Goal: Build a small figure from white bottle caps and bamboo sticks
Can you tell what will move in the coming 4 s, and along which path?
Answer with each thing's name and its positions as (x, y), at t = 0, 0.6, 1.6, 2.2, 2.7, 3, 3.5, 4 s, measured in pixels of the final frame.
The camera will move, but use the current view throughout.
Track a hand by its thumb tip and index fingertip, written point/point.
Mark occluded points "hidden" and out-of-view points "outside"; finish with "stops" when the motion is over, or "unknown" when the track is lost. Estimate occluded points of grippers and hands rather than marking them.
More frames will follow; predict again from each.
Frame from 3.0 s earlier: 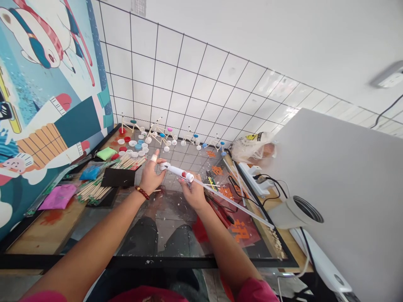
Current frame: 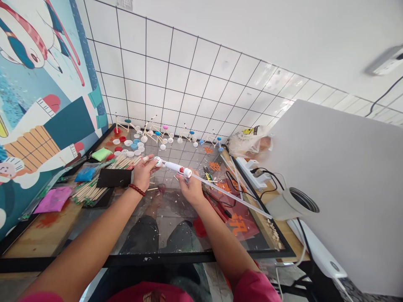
white hot glue gun: (178, 169) (179, 168) (178, 169) (180, 169) (187, 163) (185, 149) (180, 151) (182, 152)
joined pair of white bottle caps: (158, 161) (159, 161) (158, 160) (160, 162) (150, 156) (149, 155) (149, 153) (173, 168)
left hand: (157, 160)/(153, 157) (159, 161)/(154, 156) (157, 160)/(153, 156) (159, 162)/(157, 160) (149, 154)/(145, 153) (148, 154)/(144, 153) (147, 152)/(144, 152) (169, 165)/(172, 166)
right hand: (179, 175)/(178, 171) (179, 175)/(179, 171) (178, 175)/(178, 171) (179, 175)/(179, 171) (184, 168)/(183, 165) (180, 154)/(182, 152) (177, 161)/(182, 156) (175, 179)/(181, 164)

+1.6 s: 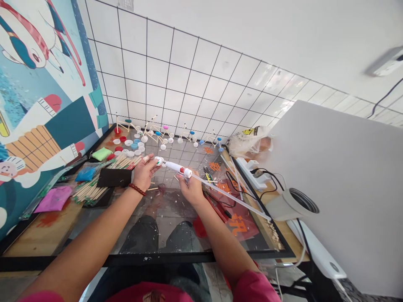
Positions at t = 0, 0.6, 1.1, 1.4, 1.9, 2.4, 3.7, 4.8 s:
white hot glue gun: (178, 169) (180, 169) (187, 163) (185, 149) (181, 151) stops
joined pair of white bottle caps: (159, 160) (160, 162) (150, 156) (150, 155) (149, 153) (174, 168) (181, 173) (182, 174)
left hand: (157, 159)/(153, 156) (159, 162)/(157, 160) (149, 154)/(145, 153) (149, 154)/(144, 153) (147, 152)/(144, 152) (169, 165)/(172, 166) (179, 178)/(179, 169) (181, 179)/(181, 170)
right hand: (178, 175)/(178, 171) (179, 175)/(179, 171) (184, 168)/(183, 165) (181, 154)/(183, 152) (178, 161)/(182, 156) (176, 179)/(181, 164) (184, 179)/(182, 170) (184, 179)/(181, 171)

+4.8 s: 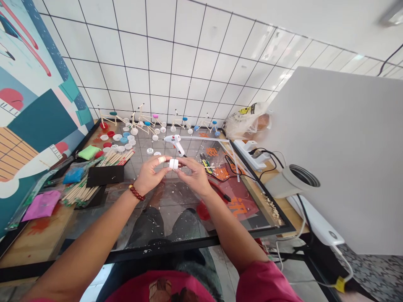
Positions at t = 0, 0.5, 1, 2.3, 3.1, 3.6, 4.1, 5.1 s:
joined pair of white bottle caps: (174, 164) (174, 164) (174, 164) (175, 165) (176, 164) (175, 167) (175, 164) (166, 179)
left hand: (173, 169)/(172, 160) (173, 169)/(173, 160) (172, 167)/(173, 161) (172, 167)/(173, 162) (174, 168)/(173, 163) (175, 173)/(173, 164) (175, 171)/(172, 160) (159, 166)/(160, 164)
right hand: (177, 169)/(173, 161) (176, 170)/(172, 161) (175, 171)/(174, 159) (176, 171)/(174, 164) (176, 170)/(174, 162) (175, 172)/(173, 164) (181, 167)/(177, 165) (172, 178)/(170, 180)

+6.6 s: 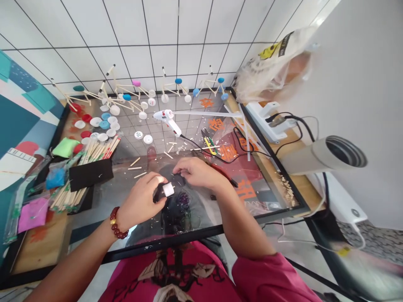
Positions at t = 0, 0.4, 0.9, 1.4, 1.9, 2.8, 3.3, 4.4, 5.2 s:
joined pair of white bottle caps: (168, 190) (169, 186) (164, 182) (163, 179) (162, 180) (158, 174) stops
short bamboo stick: (140, 174) (140, 174) (140, 174) (140, 174) (140, 174) (140, 174) (140, 174) (139, 175) (162, 201)
short bamboo stick: (135, 161) (135, 161) (135, 161) (135, 161) (135, 161) (135, 161) (137, 166) (131, 170) (131, 169)
left hand: (162, 195)/(167, 183) (161, 186)/(163, 184) (155, 179)/(158, 185) (154, 178)/(156, 181) (151, 181)/(158, 183) (131, 166)/(131, 166) (130, 165)/(133, 170) (132, 177)/(132, 180) (145, 201)/(149, 209)
right hand: (186, 173)/(173, 176) (176, 184)/(174, 185) (170, 180)/(169, 183) (169, 178)/(167, 181) (168, 178)/(168, 183) (169, 169)/(165, 171) (169, 168)/(164, 169) (174, 162)/(174, 164) (166, 205)/(160, 197)

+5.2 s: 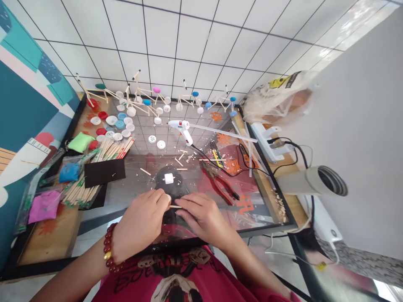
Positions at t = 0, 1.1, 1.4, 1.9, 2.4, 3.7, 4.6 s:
white hot glue gun: (181, 128) (181, 128) (181, 128) (181, 128) (181, 128) (182, 153) (183, 164)
joined pair of white bottle caps: (169, 179) (169, 179) (169, 179) (135, 149) (133, 149) (155, 165) (157, 168)
short bamboo stick: (176, 206) (181, 163) (181, 157) hidden hidden hidden hidden
left hand: (161, 205)/(164, 213) (159, 172)/(173, 170) (165, 176)/(176, 174) (136, 156)/(130, 141) (133, 156)/(125, 142) (149, 166)/(149, 148) (150, 166)/(153, 149)
right hand: (182, 211)/(176, 203) (186, 165)/(181, 169) (183, 158)/(178, 161) (169, 175)/(165, 179) (163, 196)/(155, 197) (181, 160)/(178, 155) (184, 171)/(183, 164)

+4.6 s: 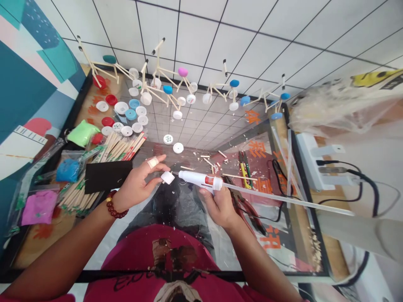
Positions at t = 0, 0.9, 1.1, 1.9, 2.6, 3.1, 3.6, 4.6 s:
white hot glue gun: (201, 180) (203, 181) (203, 181) (203, 181) (205, 182) (211, 184) (215, 153) (209, 133)
left hand: (161, 177)/(166, 156) (161, 179)/(164, 157) (161, 179)/(163, 155) (163, 180)/(163, 155) (162, 181)/(162, 155) (164, 184)/(161, 154) (162, 186)/(155, 154) (162, 176)/(154, 148)
right hand: (203, 190)/(202, 179) (204, 191)/(203, 181) (203, 190)/(203, 181) (204, 190)/(203, 180) (204, 192)/(204, 182) (208, 194)/(210, 181) (211, 163)/(216, 154) (199, 169)/(196, 164)

